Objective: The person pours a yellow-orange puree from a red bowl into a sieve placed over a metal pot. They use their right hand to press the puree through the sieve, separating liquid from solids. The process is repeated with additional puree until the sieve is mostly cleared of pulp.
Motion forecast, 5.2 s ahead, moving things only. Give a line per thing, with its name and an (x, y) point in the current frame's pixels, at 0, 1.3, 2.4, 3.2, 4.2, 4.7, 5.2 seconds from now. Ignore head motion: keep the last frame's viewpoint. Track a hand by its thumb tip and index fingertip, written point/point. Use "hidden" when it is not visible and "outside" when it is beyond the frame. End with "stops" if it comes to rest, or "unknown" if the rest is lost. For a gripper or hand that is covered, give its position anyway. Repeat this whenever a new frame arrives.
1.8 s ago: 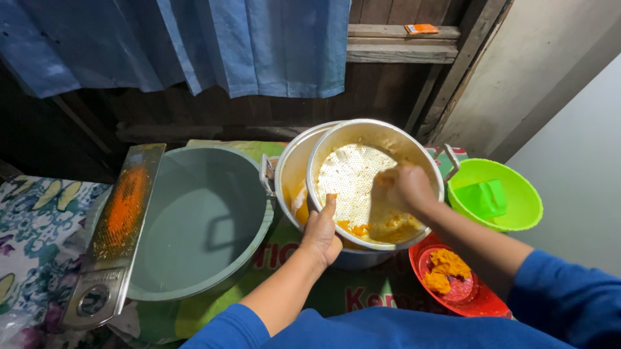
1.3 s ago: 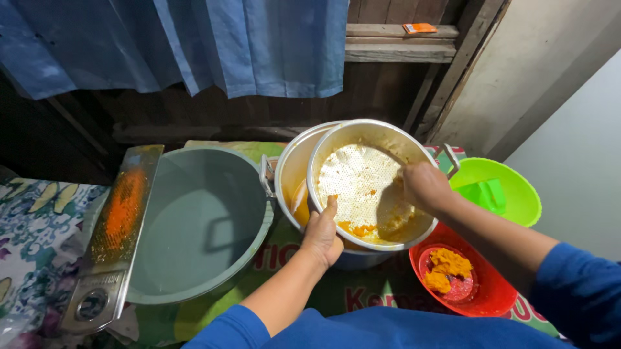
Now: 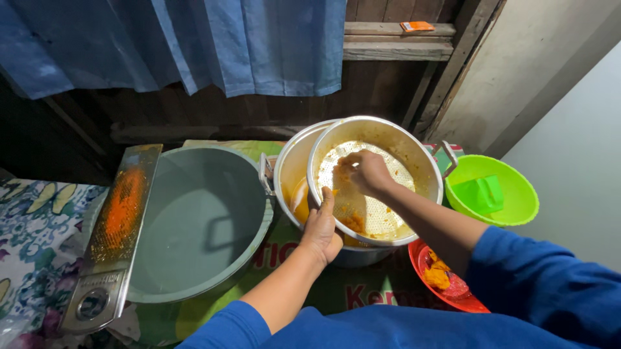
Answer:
handful of orange pulp: (344, 170) (390, 219) (385, 165) (378, 164) (389, 155) (371, 176) (364, 208)
right hand: (347, 169)/(341, 161) (379, 228)/(388, 224) (374, 160)/(379, 170) (375, 153)/(373, 184) (385, 170)/(386, 160) (374, 183)/(363, 176) (365, 209)/(361, 206)

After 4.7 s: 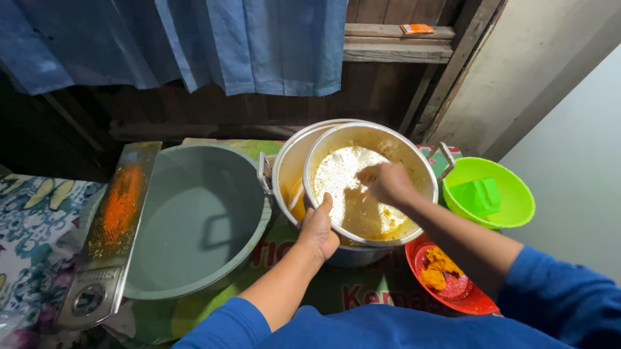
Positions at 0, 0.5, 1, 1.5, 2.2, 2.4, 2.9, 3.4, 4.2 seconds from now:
handful of orange pulp: (368, 175) (361, 207) (386, 214) (350, 218) (382, 178) (377, 175) (375, 174) (373, 178) (470, 223)
right hand: (370, 183)/(360, 176) (362, 209)/(357, 206) (388, 216)/(384, 216) (353, 229)/(344, 225) (360, 165)/(382, 186) (352, 163)/(372, 190) (369, 161)/(370, 189) (370, 169)/(368, 191) (460, 215)/(458, 221)

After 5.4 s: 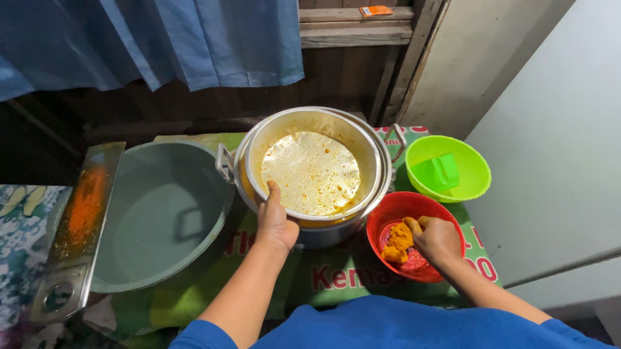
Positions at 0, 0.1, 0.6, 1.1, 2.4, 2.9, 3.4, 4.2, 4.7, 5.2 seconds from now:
round metal sieve: (313, 164) (314, 163) (312, 160) (309, 162) (386, 156) (344, 161) (375, 168) (458, 239) (469, 253) (482, 261)
red plastic bowl: (415, 237) (415, 237) (415, 237) (415, 237) (415, 237) (415, 237) (415, 237) (408, 280) hidden hidden
handful of orange pulp: (414, 228) (412, 228) (407, 233) (421, 242) (421, 242) (421, 242) (421, 242) hidden hidden hidden
left hand: (272, 181)/(281, 179) (272, 182)/(280, 179) (270, 178)/(277, 175) (273, 179)/(278, 175) (319, 180)/(324, 191) (304, 194)/(295, 190) (326, 201)/(316, 188) (417, 244)/(406, 229) (422, 250)/(415, 235) (413, 213)/(409, 226)
right hand: (407, 225)/(416, 226) (405, 232)/(410, 221) (394, 245)/(392, 239) (400, 209)/(406, 223) (431, 181)/(423, 203) (392, 178)/(397, 203) (480, 169)/(453, 212) (455, 279)/(457, 291) (471, 303)/(474, 308) (484, 319)/(488, 323)

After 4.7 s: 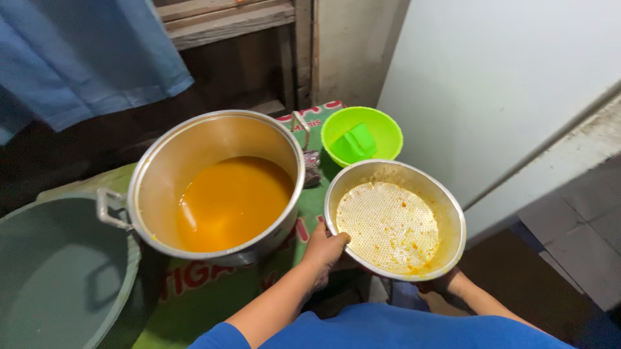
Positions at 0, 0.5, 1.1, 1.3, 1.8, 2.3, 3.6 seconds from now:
round metal sieve: (395, 220) (412, 221) (432, 202) (429, 193) (440, 167) (450, 127) (368, 128)
red plastic bowl: hidden hidden hidden hidden hidden (453, 164) (369, 164)
lime green bowl with scoop: (362, 138) (362, 138) (362, 138) (362, 138) (361, 134) (376, 163) (387, 227)
left hand: (349, 233)/(342, 219) (336, 198)/(338, 210) (350, 187)/(353, 193) (353, 172)/(351, 164) (360, 165)/(349, 160) (373, 201)/(367, 201) (350, 267)/(344, 259)
right hand: (410, 264)/(413, 268) (425, 274)/(429, 278) (448, 251)/(448, 251) (458, 234)/(456, 233) (474, 214)/(474, 214) (474, 155)/(474, 167) (382, 155)/(382, 161)

